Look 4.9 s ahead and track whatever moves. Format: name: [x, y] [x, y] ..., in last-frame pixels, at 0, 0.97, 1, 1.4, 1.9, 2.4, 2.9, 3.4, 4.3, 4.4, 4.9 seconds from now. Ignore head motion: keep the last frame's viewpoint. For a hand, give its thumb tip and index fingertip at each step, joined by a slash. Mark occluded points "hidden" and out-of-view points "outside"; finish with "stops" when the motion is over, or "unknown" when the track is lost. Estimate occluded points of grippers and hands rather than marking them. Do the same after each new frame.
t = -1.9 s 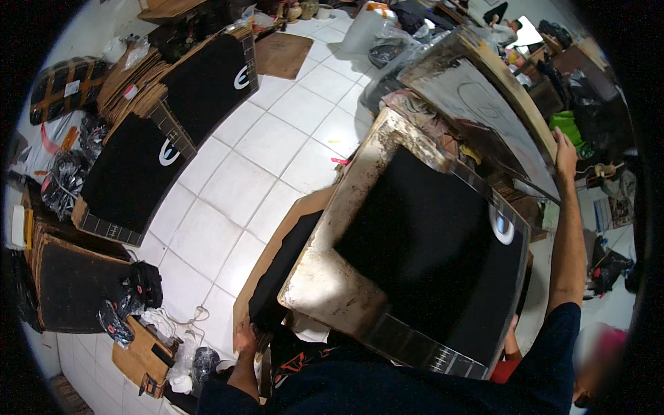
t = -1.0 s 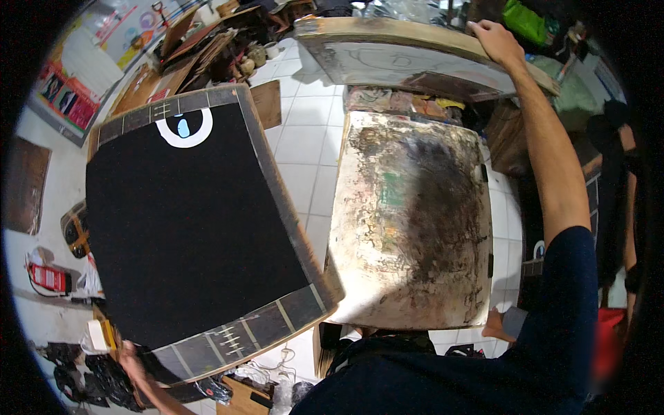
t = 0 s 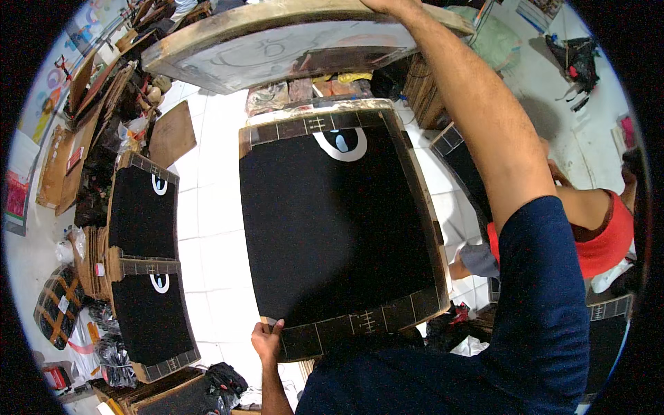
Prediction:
wooden screen printing frame: [303, 47] [290, 45] [290, 46] [299, 36] [335, 21] [319, 14] [315, 22] [321, 30] [320, 43] stops
board with black printed fabric: [340, 230] [340, 227] [339, 228] [339, 221] [337, 199] [336, 200] [335, 209] [334, 217] stops
left hand: [282, 320]/[269, 332] [281, 316]/[258, 319] [281, 316]/[258, 319] [280, 311]/[257, 311] [337, 135]/[311, 114] [350, 132]/[324, 114] unknown
right hand: outside outside outside outside outside outside outside [426, 19]/[433, 28] [475, 67]/[480, 73] [478, 73]/[484, 79] [435, 43]/[443, 47]

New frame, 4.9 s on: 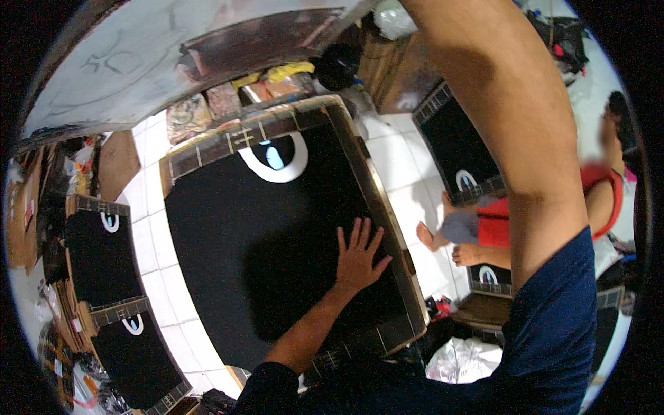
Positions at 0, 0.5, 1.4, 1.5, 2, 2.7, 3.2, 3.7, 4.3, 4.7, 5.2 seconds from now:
wooden screen printing frame: [202, 50] [198, 42] [202, 74] [203, 137] [263, 204] stops
wooden squeegee: hidden hidden hidden [221, 79] [221, 79] [254, 154] [241, 142] [239, 130] [242, 125] [242, 140] [258, 144]
board with black printed fabric: [288, 247] [284, 236] [284, 246] [287, 296] stops
left hand: [388, 256]/[377, 225] [299, 146]/[266, 122] [207, 133]/[206, 135] [192, 171]/[194, 167] [251, 305]/[257, 304] [266, 314]/[244, 296] [271, 312]/[247, 297] [270, 315]/[248, 300] [269, 316]/[247, 300] [268, 316]/[245, 300] [254, 314]/[244, 298]
right hand: [400, 17]/[411, 23] outside outside [252, 58]/[270, 32] [289, 166]/[287, 138] [293, 166]/[290, 148] [292, 155]/[284, 142] [285, 145]/[280, 135] [287, 144]/[276, 131] [301, 174]/[291, 163] [303, 171]/[293, 161]

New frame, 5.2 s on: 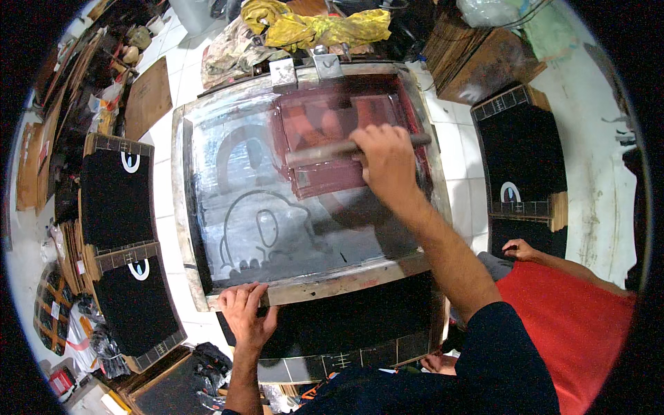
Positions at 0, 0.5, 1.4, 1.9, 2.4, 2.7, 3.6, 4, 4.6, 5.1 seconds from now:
wooden screen printing frame: [306, 185] [309, 184] [244, 58] outside outside outside outside outside [289, 201] [308, 179]
wooden squeegee: [359, 148] [335, 91] hidden hidden hidden hidden hidden hidden [331, 51] [333, 77]
board with black printed fabric: hidden hidden hidden [270, 289] [178, 332] [114, 352] [324, 251] [323, 244] [329, 302] [329, 302]
left hand: [272, 303]/[264, 285] [273, 305]/[265, 286] [222, 306]/[212, 305] [289, 353]/[281, 348] [167, 371]/[169, 371] outside [252, 339]/[238, 346] [248, 332]/[230, 334] [177, 321]/[185, 276] [292, 293]/[259, 277]
right hand: [365, 154]/[356, 140] [342, 100]/[335, 78] unknown

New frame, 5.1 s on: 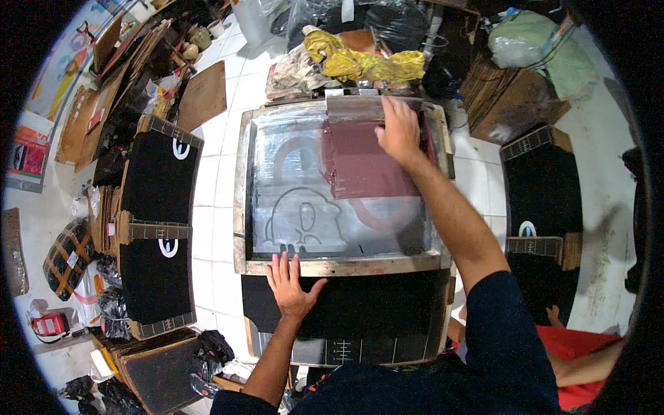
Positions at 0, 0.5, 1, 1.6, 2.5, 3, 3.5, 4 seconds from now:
wooden squeegee: [373, 108] [369, 113] [361, 150] [379, 125] [380, 128] [383, 147] [385, 186] [389, 155]
left hand: [314, 279]/[290, 259] [313, 290]/[293, 263] [312, 287]/[292, 262] [307, 285]/[287, 262] [312, 289]/[293, 263] [313, 286]/[295, 262] [312, 286]/[294, 262] [300, 281]/[296, 264]
right hand: [377, 130]/[383, 99] [366, 116]/[367, 103] [362, 156]/[356, 147] [379, 128]/[375, 121] [370, 136]/[376, 121] [381, 153]/[382, 137] [392, 186]/[388, 173] [391, 163]/[389, 146]

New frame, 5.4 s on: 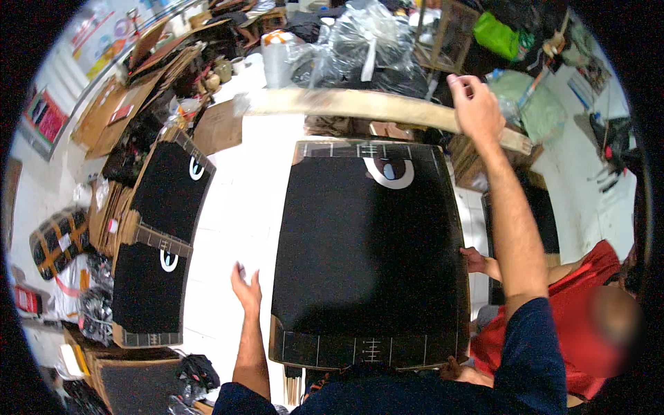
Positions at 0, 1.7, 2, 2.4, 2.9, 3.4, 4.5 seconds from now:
wooden screen printing frame: [384, 109] [382, 90] [380, 93] [377, 85] [374, 82] [379, 80] [418, 68]
board with black printed fabric: hidden [280, 269] [364, 259] [364, 258] [362, 257] [366, 252] [365, 243]
left hand: [258, 278]/[243, 271] [187, 331]/[193, 342] [282, 307]/[269, 306] [284, 307]/[268, 310] [283, 303]/[260, 303] [293, 279]/[264, 271] [393, 180]/[378, 146]
right hand: [450, 79]/[459, 83] [445, 56]/[448, 57] [445, 52]/[450, 53] [447, 41]/[452, 47] [445, 22]/[458, 39] [441, 31]/[446, 32] [440, 14]/[438, 20]

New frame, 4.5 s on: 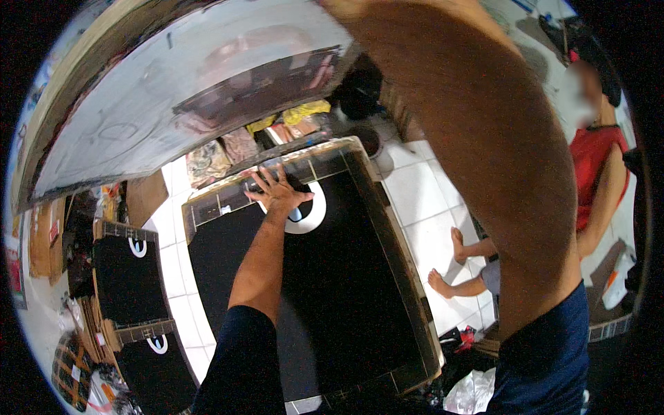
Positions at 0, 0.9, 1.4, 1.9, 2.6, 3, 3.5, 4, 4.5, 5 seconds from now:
wooden screen printing frame: [197, 93] [287, 261] [297, 253] [294, 251] [287, 253] stops
wooden squeegee: hidden [285, 170] [285, 170] [285, 170] [284, 171] [305, 213] [301, 204] [313, 234] [310, 222] [284, 170]
board with black printed fabric: [308, 280] [323, 345] stops
left hand: [312, 196]/[279, 162] [239, 337]/[259, 327] [295, 339]/[266, 325] [294, 343]/[266, 328] [302, 346]/[277, 331] [304, 344]/[278, 330] [300, 347]/[278, 332] [295, 341]/[277, 327] [287, 344]/[275, 333] [285, 347]/[271, 334]
right hand: outside [329, 301]/[327, 280] [407, 247]/[419, 221] [396, 238]/[408, 208] [288, 173]/[285, 160] [314, 213]/[301, 198] [308, 211]/[302, 196] [321, 231]/[310, 223] [319, 221]/[309, 207] [295, 186]/[289, 165]

